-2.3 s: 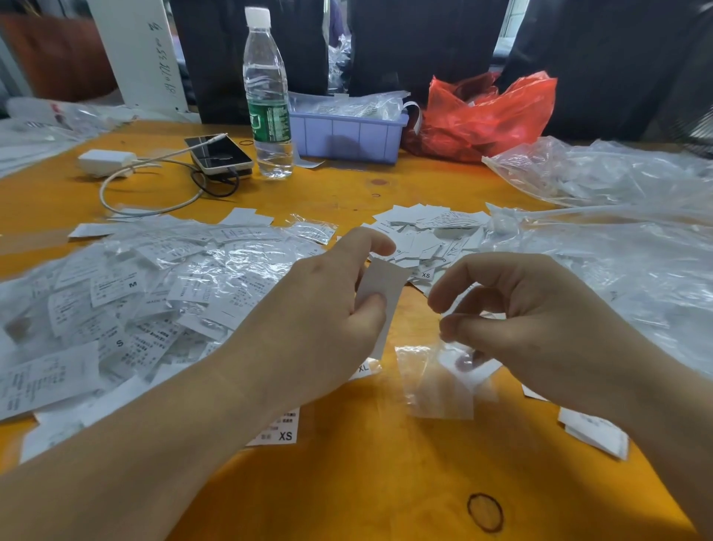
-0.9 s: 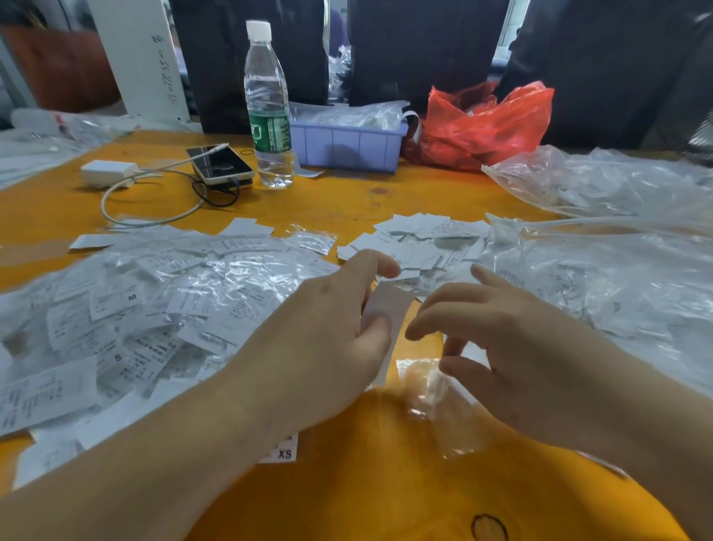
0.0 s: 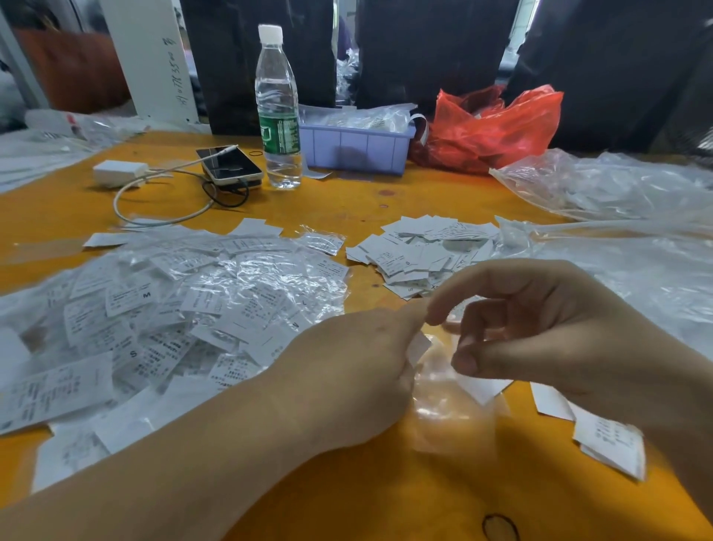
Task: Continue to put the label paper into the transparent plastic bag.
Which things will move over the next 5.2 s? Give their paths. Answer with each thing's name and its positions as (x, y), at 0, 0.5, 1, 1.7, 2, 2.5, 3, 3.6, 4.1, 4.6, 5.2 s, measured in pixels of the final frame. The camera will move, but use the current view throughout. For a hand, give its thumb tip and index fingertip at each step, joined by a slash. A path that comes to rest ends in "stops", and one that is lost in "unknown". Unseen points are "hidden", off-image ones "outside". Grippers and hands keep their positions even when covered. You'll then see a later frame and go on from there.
white XL paper label: (417, 348) (414, 344) (411, 340) (404, 318) (411, 316) (449, 303) (493, 322) (531, 275) (506, 242) (505, 269) (476, 273)
small transparent plastic bag: (457, 415) (495, 434) (468, 327) (443, 338) (422, 374) (436, 347) (447, 332) (450, 292) (440, 290) (444, 294) (443, 318)
left hand: (415, 337)/(451, 301) (420, 345)/(458, 341) (406, 337)/(457, 309) (399, 312)/(451, 265) (418, 296)/(417, 225) (439, 317)/(445, 303) (447, 299)/(462, 308) (428, 287)/(435, 299) (429, 290)/(422, 299) (440, 302)/(428, 311) (441, 312)/(433, 322)
right hand: (456, 371)/(430, 325) (486, 399)/(440, 327) (501, 318)/(479, 279) (481, 353)/(454, 287) (459, 375)/(428, 289) (439, 398)/(426, 316) (480, 388)/(478, 325) (489, 303)/(503, 277) (524, 260)/(507, 257) (513, 277)/(499, 241) (499, 293)/(483, 239)

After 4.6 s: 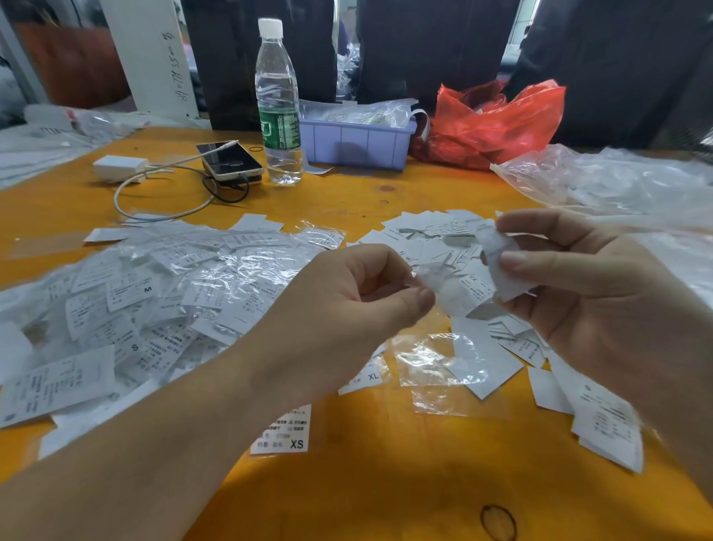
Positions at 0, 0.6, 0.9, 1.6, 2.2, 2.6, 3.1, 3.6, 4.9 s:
white XL paper label: (505, 263) (476, 266) (468, 271) (462, 300) (486, 271) (472, 275) (465, 278) (483, 263) (481, 270)
small transparent plastic bag: (443, 288) (443, 312) (448, 330) (446, 347) (435, 335) (431, 341) (431, 343) (436, 334) (439, 332)
left hand: (439, 296)/(427, 305) (441, 306)/(433, 316) (453, 318)/(438, 327) (449, 330)/(433, 349) (445, 317)/(434, 334) (436, 320)/(426, 336) (451, 329)/(431, 345) (460, 328)/(429, 339) (460, 338)/(418, 339)
right hand: (513, 271)/(499, 235) (498, 286)/(483, 233) (492, 299)/(483, 241) (467, 319)/(457, 239) (515, 276)/(484, 217) (495, 280)/(481, 217) (488, 284)/(474, 220) (509, 266)/(492, 208) (488, 282)/(453, 269)

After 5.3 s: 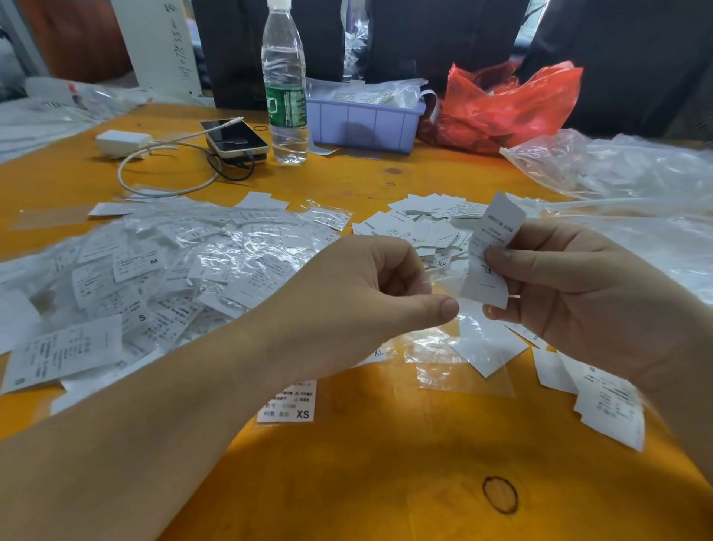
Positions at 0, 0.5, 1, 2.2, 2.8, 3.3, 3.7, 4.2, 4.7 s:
white XL paper label: (491, 250) (486, 253) (488, 255) (450, 287) (429, 315) (441, 307) (419, 331) (347, 253) hidden
small transparent plastic bag: (446, 307) (446, 308) (441, 325) (430, 321) (427, 321) (435, 319) (419, 331) (347, 253) hidden
left hand: (467, 307)/(423, 310) (465, 312)/(425, 315) (469, 312)/(435, 324) (456, 302)/(439, 323) (460, 300)/(424, 316) (458, 302)/(424, 321) (457, 307)/(422, 324) (365, 258)/(370, 236) (414, 323)/(417, 291)
right hand: (496, 263)/(459, 247) (489, 267)/(450, 244) (487, 278)/(459, 253) (476, 269)/(482, 269) (482, 286)/(457, 284) (484, 277)/(465, 284) (446, 300)/(440, 305) (453, 309)/(441, 309) (453, 326)/(439, 313)

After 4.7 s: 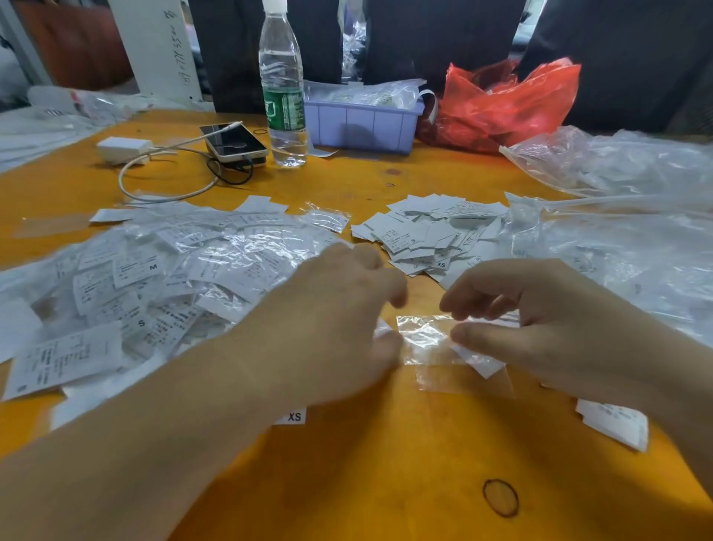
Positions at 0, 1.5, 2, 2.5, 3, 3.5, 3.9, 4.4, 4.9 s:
white XL paper label: (487, 357) (483, 323) (494, 280) (476, 262) (468, 268) (456, 284) (460, 279) (445, 332) (457, 305)
small transparent plastic bag: (436, 340) (443, 302) (454, 311) (444, 325) (447, 320) (445, 327) (449, 321) stops
small transparent plastic bag: (465, 380) (445, 306) (456, 314) (446, 331) (449, 324) (451, 331) (456, 327) (462, 332) (468, 338)
left hand: (413, 325)/(416, 293) (441, 298)/(426, 324) (426, 311)/(431, 319) (422, 329)/(444, 303) (435, 328)/(435, 312) (424, 321)/(434, 312) (427, 313)/(441, 292) (432, 314)/(430, 290) (432, 300)/(416, 309)
right hand: (452, 328)/(438, 315) (480, 315)/(466, 331) (506, 268)/(469, 273) (487, 255)/(482, 284) (466, 267)/(459, 284) (462, 288)/(450, 298) (470, 285)/(451, 292) (461, 330)/(437, 345) (466, 300)/(454, 322)

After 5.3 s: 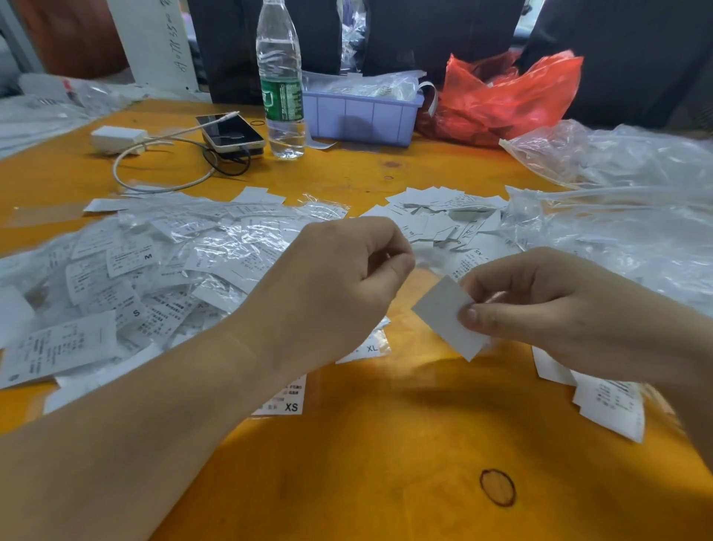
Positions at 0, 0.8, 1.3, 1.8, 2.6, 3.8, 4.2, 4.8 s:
white XL paper label: (452, 318) (447, 290) (454, 282) (467, 258) (478, 255) (478, 247) stops
small transparent plastic bag: (437, 273) (417, 280) (423, 239) (395, 236) (425, 275) (424, 307) (423, 320) (424, 326)
small transparent plastic bag: (477, 349) (499, 394) stops
left hand: (409, 256)/(417, 274) (427, 277)/(419, 286) (416, 264)/(425, 271) (396, 253)/(383, 260) (436, 275)/(421, 282) (443, 298)/(428, 308) (447, 301)/(432, 312) (451, 303)/(439, 318)
right hand: (460, 312)/(452, 334) (459, 288)/(432, 298) (460, 293)/(449, 297) (472, 275)/(452, 262) (493, 248)/(478, 204) (495, 253)/(490, 222) (488, 254)/(482, 236) (487, 246)/(487, 239)

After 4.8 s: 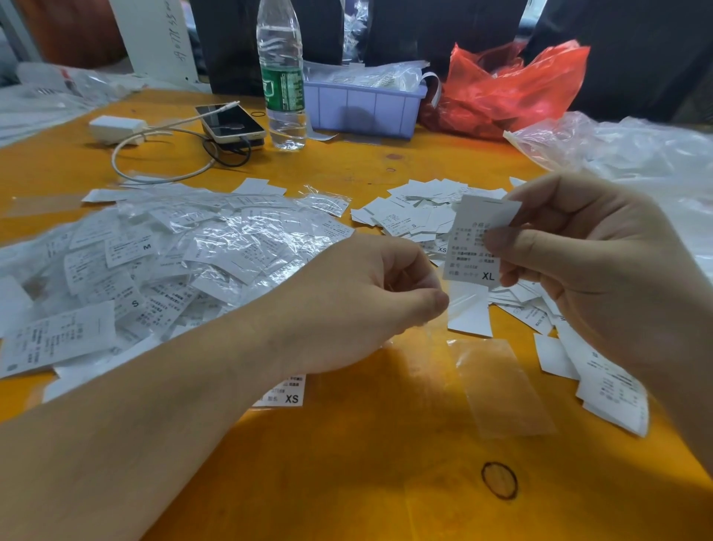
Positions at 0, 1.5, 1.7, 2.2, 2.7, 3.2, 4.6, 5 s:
white XL paper label: (479, 240) (484, 243) (483, 243) (479, 246) (491, 241) (474, 254) (456, 258) (441, 280)
small transparent plastic bag: (427, 318) (429, 312) (430, 314) (428, 315) (430, 296) (429, 290) (422, 298) (415, 300)
left hand: (454, 296)/(442, 311) (457, 298)/(431, 296) (458, 301)/(428, 297) (455, 299)/(427, 295) (449, 276)/(426, 288) (448, 270)/(433, 286) (442, 278)/(435, 287) (444, 270)/(425, 289)
right hand: (492, 237)/(493, 230) (496, 237)/(497, 233) (495, 237)/(497, 236) (492, 235)/(495, 238) (500, 229)/(504, 229) (472, 253)/(486, 250) (480, 254)/(462, 254) (459, 264)/(452, 259)

